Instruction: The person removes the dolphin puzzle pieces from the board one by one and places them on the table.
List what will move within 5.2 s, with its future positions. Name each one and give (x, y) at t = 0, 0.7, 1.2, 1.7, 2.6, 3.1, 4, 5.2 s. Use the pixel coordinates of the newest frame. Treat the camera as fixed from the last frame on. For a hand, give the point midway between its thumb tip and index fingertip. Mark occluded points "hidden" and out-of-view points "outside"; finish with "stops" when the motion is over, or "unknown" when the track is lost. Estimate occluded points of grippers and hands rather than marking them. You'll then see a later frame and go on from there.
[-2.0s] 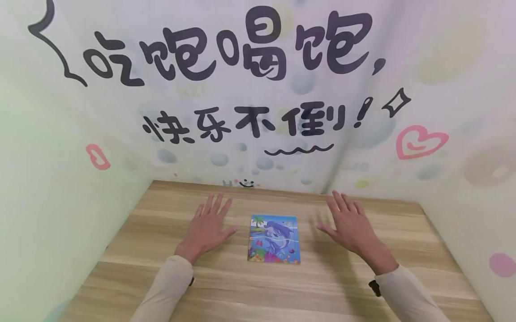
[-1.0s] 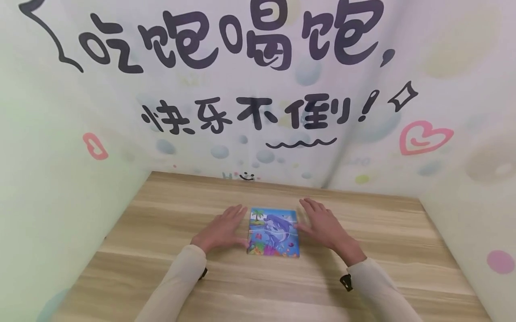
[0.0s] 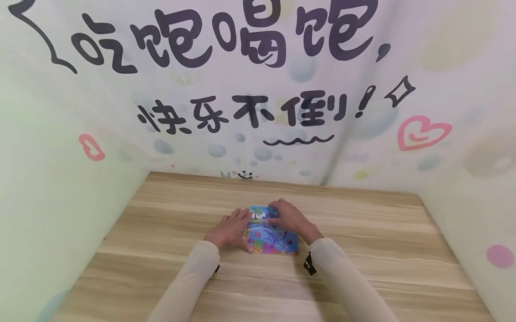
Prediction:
palm tree puzzle piece: (257, 215) (257, 215) (256, 214) (256, 214) (258, 211) (278, 205) (310, 211) (309, 213)
right hand: (266, 214) (261, 216) (262, 211) (261, 211) (262, 206) (283, 199) (314, 204) (313, 209)

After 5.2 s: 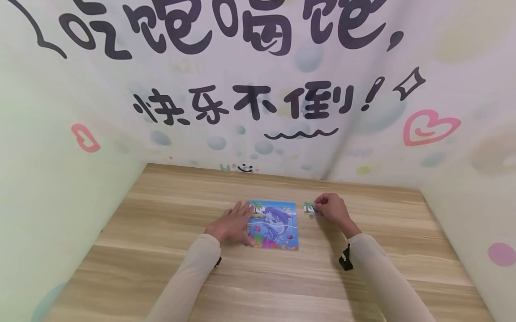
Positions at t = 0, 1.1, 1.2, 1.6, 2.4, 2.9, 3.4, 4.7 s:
dolphin head puzzle piece: (272, 210) (272, 210) (272, 210) (272, 210) (272, 208) (272, 208) (273, 207) (314, 203)
right hand: (314, 205) (276, 210) (274, 210) (274, 210) (274, 206) (277, 205) (278, 202) (319, 199)

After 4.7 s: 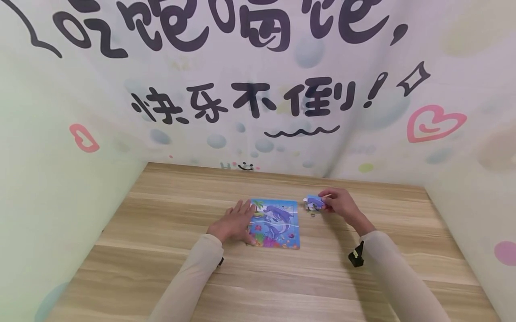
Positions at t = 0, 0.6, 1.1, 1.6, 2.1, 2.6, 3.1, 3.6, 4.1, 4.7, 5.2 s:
dolphin head puzzle piece: (315, 202) (330, 208) (329, 210) (326, 208) (327, 207) stops
blue corner puzzle piece with dolphin back: (289, 209) (289, 209) (289, 209) (289, 209) (289, 209) (289, 209) (289, 209) (289, 209) (287, 208) (290, 207) (305, 206)
right hand: (320, 198) (335, 204) (334, 204) (330, 207) (330, 206) (310, 202) (286, 211) (286, 212) (287, 209) (294, 204) (311, 202)

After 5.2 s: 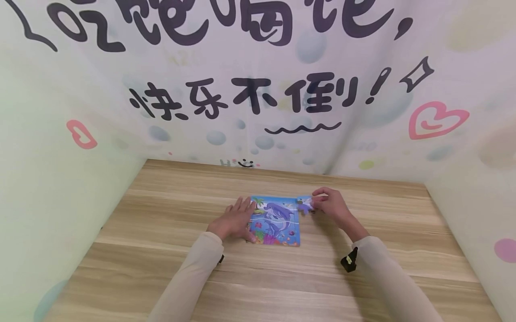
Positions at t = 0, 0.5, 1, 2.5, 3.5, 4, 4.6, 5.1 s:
blue corner puzzle piece with dolphin back: (306, 204) (320, 204) (333, 205) (346, 207) stops
right hand: (311, 199) (327, 202) (338, 202) (350, 207) (307, 205) (281, 212) (263, 217) (264, 214)

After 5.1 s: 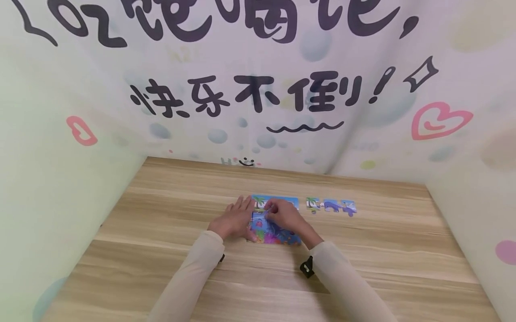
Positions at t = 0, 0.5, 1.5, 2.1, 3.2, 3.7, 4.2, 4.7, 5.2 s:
blue water edge puzzle piece: (259, 216) (259, 215) (287, 214) (310, 214) (315, 218) stops
right hand: (265, 213) (265, 211) (293, 206) (316, 210) (320, 216) (313, 211) (285, 214) (276, 218) (276, 218)

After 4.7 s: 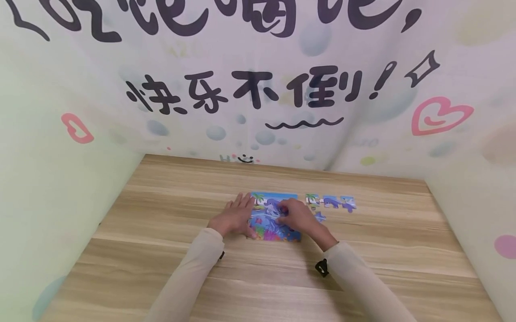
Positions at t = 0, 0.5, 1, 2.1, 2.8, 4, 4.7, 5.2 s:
dolphin belly puzzle piece: (273, 216) (273, 215) (274, 213) (298, 217) (320, 219) (334, 218) (333, 218) hidden
right hand: (276, 215) (275, 216) (276, 209) (301, 211) (323, 212) (337, 214) (335, 214) (309, 213)

